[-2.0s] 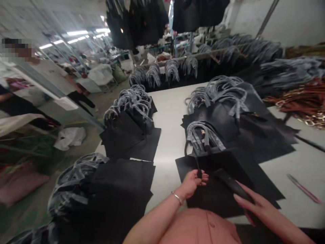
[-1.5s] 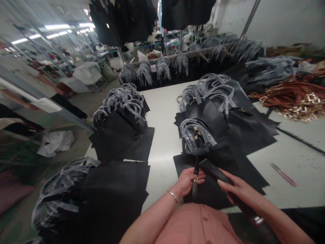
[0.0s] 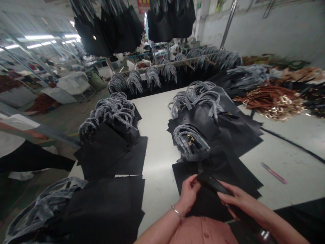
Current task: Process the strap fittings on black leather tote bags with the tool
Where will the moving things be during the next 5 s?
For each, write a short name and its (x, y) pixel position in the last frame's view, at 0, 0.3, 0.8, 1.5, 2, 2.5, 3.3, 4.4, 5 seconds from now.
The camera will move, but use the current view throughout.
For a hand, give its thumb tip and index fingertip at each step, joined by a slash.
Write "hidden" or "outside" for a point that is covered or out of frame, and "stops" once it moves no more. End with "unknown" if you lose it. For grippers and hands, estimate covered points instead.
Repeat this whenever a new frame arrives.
black nozzle tool with hose: (216, 186) (224, 177) (237, 199) (242, 188) (244, 191) (245, 193) (221, 175) (222, 157) (202, 167)
black leather tote panel with handle: (206, 190) (206, 186) (215, 180) (224, 190) (221, 196) (205, 189) (192, 173) stops
left hand: (202, 183)/(202, 178) (192, 173)/(190, 165) (200, 161)/(203, 157) (211, 163)/(211, 161) (221, 152)/(221, 161) (181, 151)/(183, 154) (203, 190)/(203, 181) (203, 190)/(203, 181) (202, 190)/(203, 184)
right hand: (214, 188)/(209, 177) (221, 182)/(221, 172) (233, 202)/(235, 193) (239, 195)/(240, 183) unknown

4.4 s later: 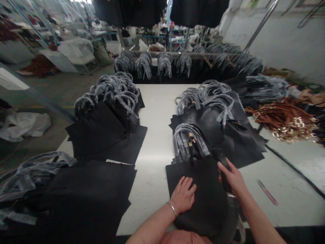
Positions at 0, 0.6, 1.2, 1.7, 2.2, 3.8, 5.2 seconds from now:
black nozzle tool with hose: (224, 168) (199, 172) (187, 180) (182, 173) (215, 191) (213, 174) (183, 165)
black leather tote panel with handle: (201, 190) (201, 190) (201, 190) (201, 190) (201, 186) (135, 156) (135, 156)
left hand: (195, 195)/(196, 186) (194, 195)/(196, 189) (195, 201)/(197, 198) (194, 199)/(198, 195) (179, 172)/(175, 163) (201, 194)/(202, 184) unknown
right hand: (217, 164)/(219, 158) (197, 176)/(197, 169) (186, 185)/(185, 174) (181, 180)/(181, 167) (214, 198)/(216, 185) (211, 172)/(209, 168) (180, 166)/(182, 159)

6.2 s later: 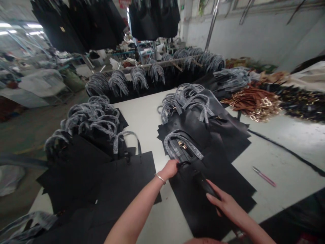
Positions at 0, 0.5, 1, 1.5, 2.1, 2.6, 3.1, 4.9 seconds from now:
black nozzle tool with hose: (207, 187) (204, 187) (208, 190) (218, 200) (209, 199) (214, 191) (228, 179) hidden
black leather tote panel with handle: (199, 193) (202, 208) (206, 214) (211, 218) (210, 220) (209, 218) (218, 205) (218, 211)
left hand: (177, 167)/(181, 165) (189, 182)/(190, 180) (191, 184)/(191, 181) (197, 192)/(196, 191) (198, 193)/(197, 190) (195, 190)/(195, 187) (196, 175)/(198, 165) (178, 177)/(181, 175)
right hand: (208, 193)/(207, 181) (206, 191)/(200, 180) (209, 193)/(203, 181) (218, 204)/(212, 189) (212, 202)/(206, 188) (213, 197)/(209, 183) (226, 181)/(225, 173) unknown

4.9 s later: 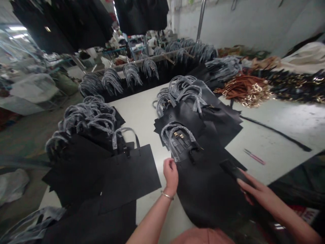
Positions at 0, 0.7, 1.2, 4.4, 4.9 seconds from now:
black nozzle tool with hose: hidden (218, 172) (213, 166) hidden (262, 194)
black leather tote panel with handle: (209, 186) (205, 185) (205, 185) hidden (235, 218)
left hand: (174, 163)/(177, 161) (198, 187)/(200, 179) (199, 187)/(199, 178) unknown

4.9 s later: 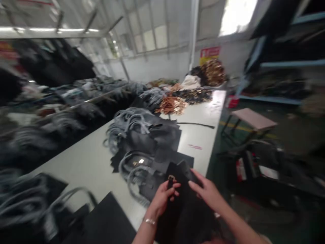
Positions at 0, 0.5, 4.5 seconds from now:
black nozzle tool with hose: (191, 176) (182, 179) (192, 179)
black leather tote panel with handle: (185, 210) (175, 214) outside
left hand: (175, 188)/(172, 185) (163, 191)/(163, 186) (159, 204)/(158, 193)
right hand: (189, 182)/(187, 171) (181, 185)/(182, 174) (193, 182)/(194, 177)

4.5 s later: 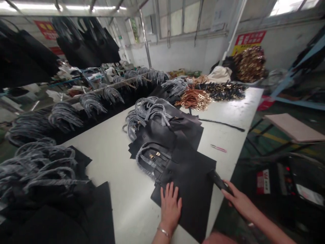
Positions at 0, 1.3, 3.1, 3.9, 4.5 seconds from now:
black nozzle tool with hose: (220, 183) (190, 165) (160, 198) (192, 182) (193, 189)
left hand: (179, 198)/(179, 188) (196, 211)/(191, 194) unknown
right hand: (223, 187)/(221, 181) (188, 165)/(185, 163) (160, 202)/(158, 191) (190, 186)/(190, 177) (195, 193)/(195, 183)

